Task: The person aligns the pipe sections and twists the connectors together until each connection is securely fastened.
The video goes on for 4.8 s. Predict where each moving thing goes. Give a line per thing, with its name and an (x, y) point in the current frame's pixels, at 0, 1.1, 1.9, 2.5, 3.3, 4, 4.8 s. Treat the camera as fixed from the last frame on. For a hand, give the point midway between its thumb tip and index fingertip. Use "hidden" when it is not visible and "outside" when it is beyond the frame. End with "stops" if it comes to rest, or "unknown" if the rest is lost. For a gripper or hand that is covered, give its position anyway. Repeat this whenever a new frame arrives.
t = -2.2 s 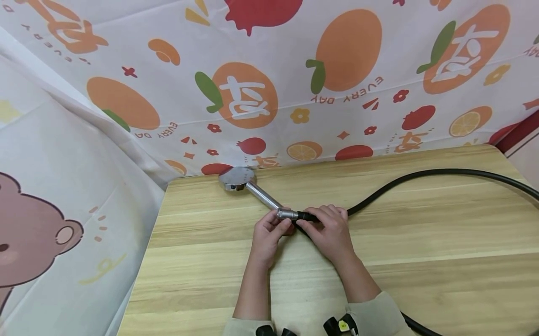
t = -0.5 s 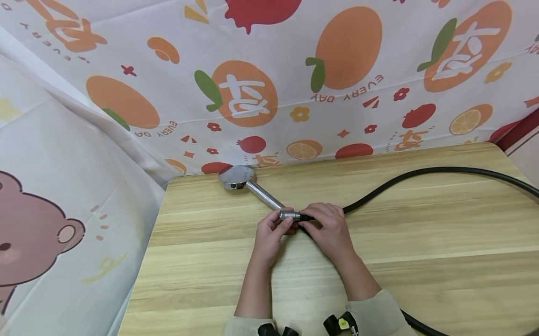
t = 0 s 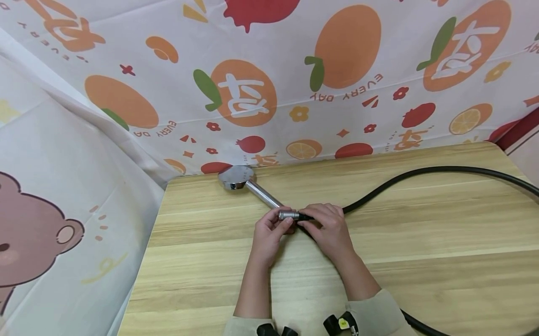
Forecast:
right hand: (285, 219) (284, 217) (284, 217) (285, 217) (295, 211) (285, 219) (287, 219)

